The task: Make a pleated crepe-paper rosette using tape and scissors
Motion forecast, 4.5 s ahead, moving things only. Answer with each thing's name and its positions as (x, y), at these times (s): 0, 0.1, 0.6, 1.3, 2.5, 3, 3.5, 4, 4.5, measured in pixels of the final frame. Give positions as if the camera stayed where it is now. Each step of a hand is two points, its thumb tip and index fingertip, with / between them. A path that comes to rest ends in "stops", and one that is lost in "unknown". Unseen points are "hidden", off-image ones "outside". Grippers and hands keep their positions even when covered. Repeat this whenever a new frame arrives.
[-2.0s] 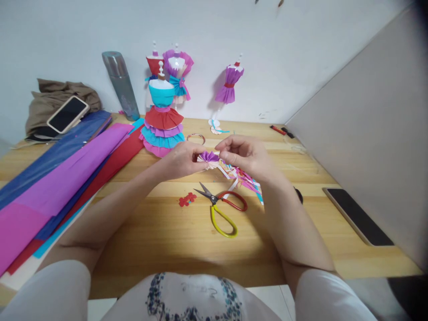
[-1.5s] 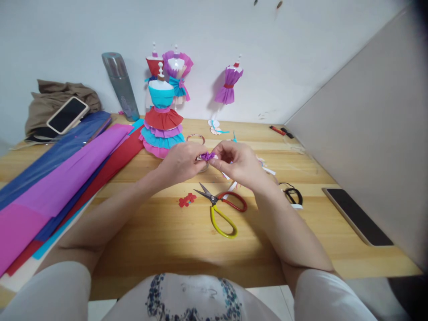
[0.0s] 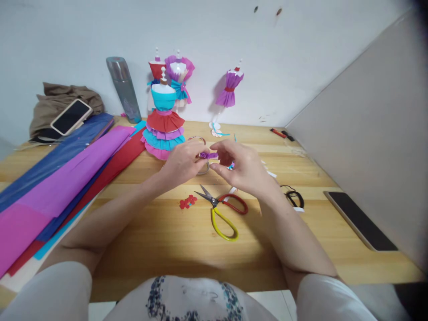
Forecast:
purple and cream pleated paper rosette: (207, 156) (207, 158) (211, 150) (206, 154) (204, 146) (197, 169) (178, 180) (176, 179) (176, 187)
thin white tape roll: (203, 169) (203, 169) (203, 169) (203, 169) (203, 169) (203, 169) (199, 177) (195, 181) (195, 183)
left hand: (206, 156)/(208, 160) (206, 160)/(206, 163) (217, 158)/(211, 156) (208, 160)/(208, 160) (207, 148)/(206, 152) (194, 172)/(192, 174) (176, 185)/(182, 173) (176, 181)/(179, 169) (182, 184)/(177, 179)
right hand: (211, 163)/(209, 157) (212, 162)/(212, 162) (207, 153)/(217, 150) (212, 155)/(219, 156) (205, 156)/(213, 159) (213, 167)/(210, 170) (210, 174)/(206, 175) (206, 172)/(202, 174) (208, 171)/(205, 173)

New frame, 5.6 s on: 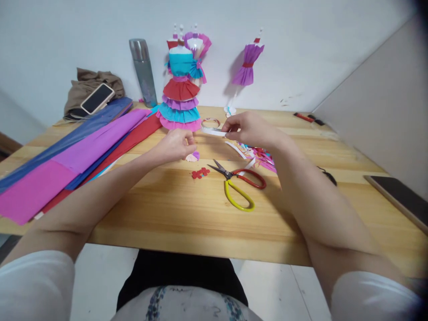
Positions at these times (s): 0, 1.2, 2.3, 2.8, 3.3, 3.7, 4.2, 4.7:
thin white tape roll: (214, 132) (212, 137) (211, 135) (209, 140) (214, 143) (219, 138) (215, 138) (223, 132)
scissors with red and yellow handles: (229, 177) (229, 177) (229, 177) (229, 177) (229, 177) (229, 177) (229, 176) (247, 160)
left hand: (195, 150)/(191, 151) (204, 146)/(214, 142) (206, 142)/(205, 150) (207, 144)/(201, 150) (208, 143)/(204, 149) (206, 137)/(208, 145) (209, 134)/(208, 143) (220, 129)/(219, 132)
right hand: (227, 137)/(223, 137) (219, 140)/(211, 144) (217, 141)/(210, 143) (216, 141)/(212, 147) (216, 143)/(213, 145) (238, 105)/(235, 108) (235, 186)/(226, 171) (248, 166)/(239, 164)

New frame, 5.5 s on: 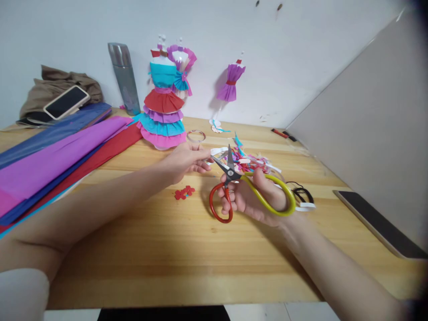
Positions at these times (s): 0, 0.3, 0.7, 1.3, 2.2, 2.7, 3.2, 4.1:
thin white tape roll: (218, 153) (218, 156) (221, 156) (222, 155) (220, 154) (211, 145) (211, 146) (217, 150)
left hand: (213, 153)/(212, 159) (221, 159)/(214, 164) (222, 162)/(217, 168) (222, 156)/(213, 162) (215, 158)/(213, 163) (211, 152)/(206, 156) (214, 154)/(207, 159) (220, 162)/(212, 167)
right hand: (255, 166)/(222, 184) (255, 163)/(222, 179) (255, 164)/(222, 178) (257, 163)/(223, 177) (237, 172)/(226, 183) (238, 174)/(228, 190) (234, 180)/(226, 189) (228, 185)/(217, 185)

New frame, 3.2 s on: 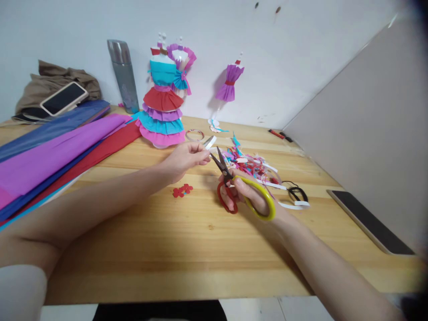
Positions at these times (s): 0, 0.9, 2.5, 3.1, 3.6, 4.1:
scissors with red and yellow handles: (228, 177) (226, 178) (225, 196) (225, 191) (220, 195) (216, 199)
left hand: (212, 152)/(205, 157) (218, 160)/(210, 166) unknown
right hand: (232, 178)/(223, 187) (225, 182)/(215, 183) (248, 188)/(207, 215) (241, 181)/(217, 208) (243, 189)/(205, 212) (233, 192)/(203, 215)

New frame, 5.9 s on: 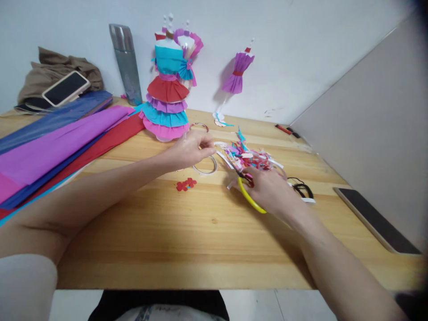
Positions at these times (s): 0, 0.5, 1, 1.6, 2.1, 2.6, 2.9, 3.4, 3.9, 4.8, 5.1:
purple and cream pleated paper rosette: (176, 164) (176, 164) (176, 164) (176, 164) (176, 164) (176, 164) (176, 164) (176, 164) (176, 166) (198, 138) (202, 124)
scissors with red and yellow handles: (241, 177) (235, 184) stops
small piece of white tape: (217, 146) (225, 155) (231, 166) (231, 167) (228, 128) (218, 144) (212, 151) (207, 149) (202, 147) (217, 133) (230, 125)
left hand: (213, 149)/(207, 155) (225, 156)/(217, 161) (230, 164)/(226, 172) (230, 166)/(225, 174) (227, 131)/(219, 136) (214, 145)/(205, 143) (210, 151)/(198, 148) (185, 163)/(185, 159) (168, 163)/(169, 160) (193, 145)/(199, 132) (205, 135)/(201, 127)
right hand: (239, 180)/(243, 181) (241, 188)/(242, 187) (228, 167)/(229, 167) (230, 170)/(234, 175) (218, 131)/(227, 133) (215, 144)/(220, 146) (208, 151)/(213, 150) (217, 135)/(224, 137) (199, 151)/(206, 150) (217, 138)/(220, 136) (231, 130)/(233, 128)

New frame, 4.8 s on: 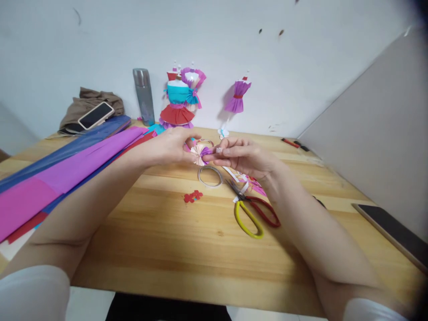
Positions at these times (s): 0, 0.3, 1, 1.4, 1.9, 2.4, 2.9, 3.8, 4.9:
purple and cream pleated paper rosette: (203, 154) (205, 143) (206, 153) (207, 156) (207, 162) (207, 164) (207, 166) (206, 165) (205, 172)
small piece of white tape: (219, 150) (229, 144) (238, 145) (235, 153) (229, 155) (227, 160) (220, 161) (230, 161) (212, 168)
left hand: (199, 160)/(205, 148) (209, 152)/(205, 145) (212, 164)/(206, 156) (208, 168)/(212, 160) (209, 175)/(212, 165) (209, 176)/(216, 166) (209, 178)/(211, 168) (208, 176)/(211, 167) (207, 182)/(206, 172)
right hand: (218, 154)/(222, 153) (229, 148)/(232, 146) (237, 146)/(239, 147) (233, 152)/(241, 154) (230, 155)/(234, 157) (227, 162)/(231, 164) (221, 163)/(226, 171) (226, 164)/(229, 171) (217, 171)/(215, 185)

